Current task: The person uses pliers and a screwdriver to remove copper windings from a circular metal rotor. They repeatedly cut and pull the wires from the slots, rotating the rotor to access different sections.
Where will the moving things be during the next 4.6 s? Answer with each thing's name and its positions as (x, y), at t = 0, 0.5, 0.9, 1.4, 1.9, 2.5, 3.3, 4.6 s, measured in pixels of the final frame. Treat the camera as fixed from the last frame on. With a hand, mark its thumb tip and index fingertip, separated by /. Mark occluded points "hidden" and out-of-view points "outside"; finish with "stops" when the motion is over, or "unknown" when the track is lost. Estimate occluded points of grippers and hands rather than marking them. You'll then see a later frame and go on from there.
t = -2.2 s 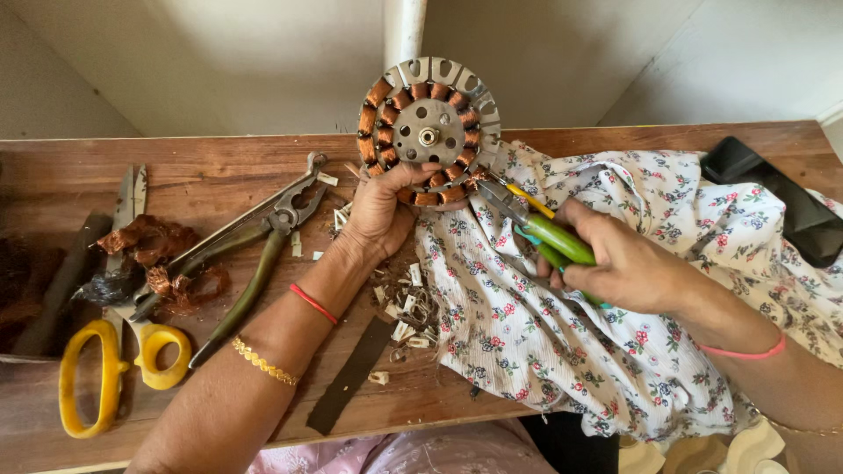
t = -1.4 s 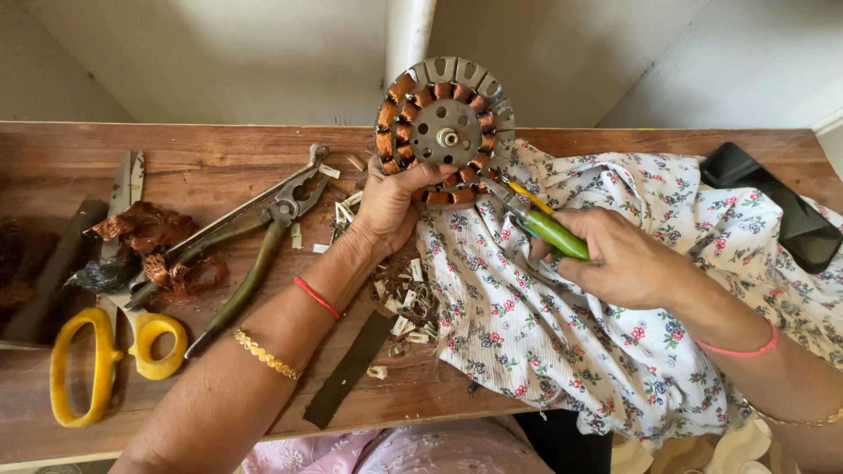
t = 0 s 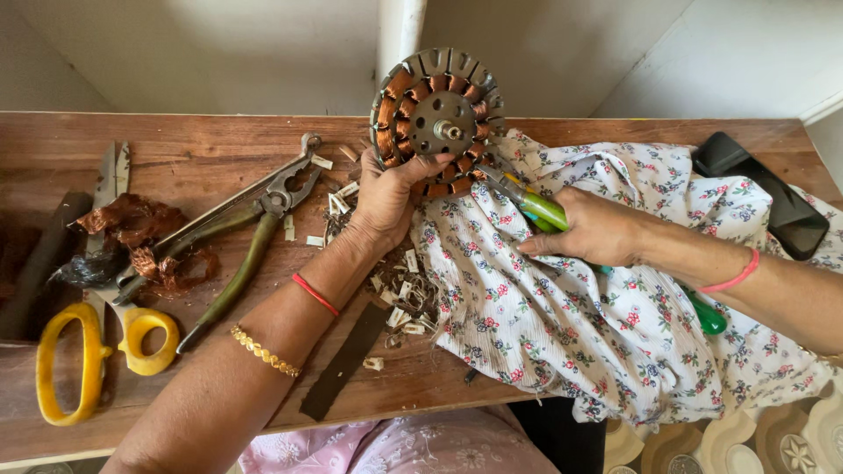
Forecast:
cutting pliers with bright green and teal handles: (535, 211) (543, 217) (538, 214) (539, 208) (539, 215) (543, 216) (542, 212) (548, 227)
right hand: (523, 255)/(561, 247) (539, 262)/(553, 254) (545, 249)/(555, 241) (529, 265)/(567, 238) (514, 283)/(559, 251) (524, 263)/(562, 246) (538, 239)/(560, 244) (572, 269)/(545, 244)

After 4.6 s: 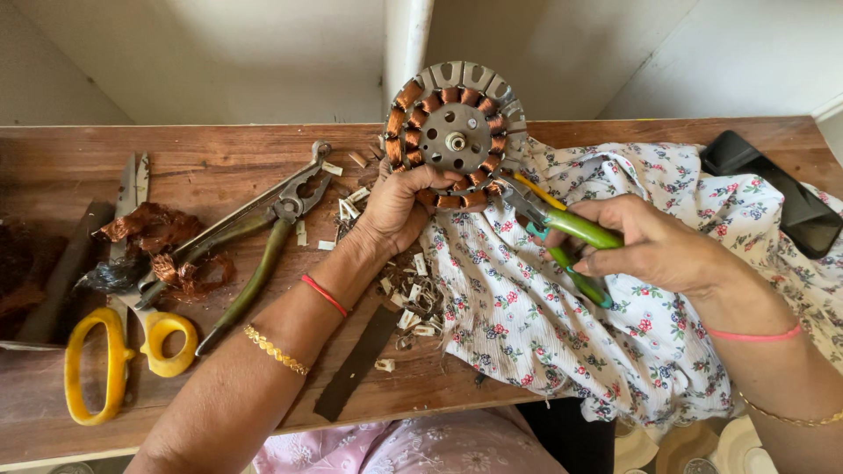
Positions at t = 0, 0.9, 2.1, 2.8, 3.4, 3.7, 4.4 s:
cutting pliers with bright green and teal handles: (556, 230) (634, 190) (577, 187) (556, 189) (562, 193) (584, 209) (554, 223)
right hand: (581, 271)/(553, 247) (649, 251)/(620, 202) (595, 204)/(597, 183) (572, 207)/(583, 190) (602, 234)/(587, 194) (604, 261)/(601, 214) (581, 273)/(556, 245)

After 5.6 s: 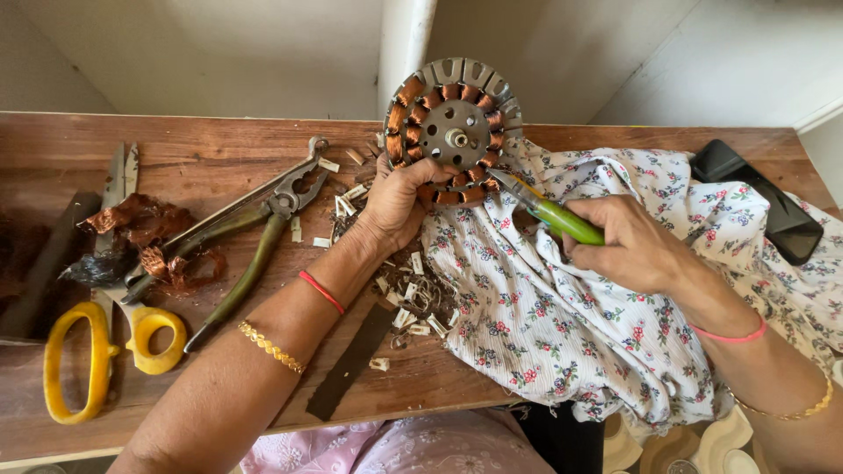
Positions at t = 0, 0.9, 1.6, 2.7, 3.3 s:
cutting pliers with bright green and teal handles: (548, 215) (571, 216) (559, 207) (548, 204) (557, 185)
left hand: (444, 167)/(444, 144) (438, 155)/(447, 146) (433, 143)/(458, 132) (447, 151)/(457, 135) (442, 150)/(448, 141)
right hand: (572, 256)/(575, 250) (597, 268)/(594, 213) (574, 249)/(581, 207) (568, 247)/(561, 209) (571, 202)/(579, 190)

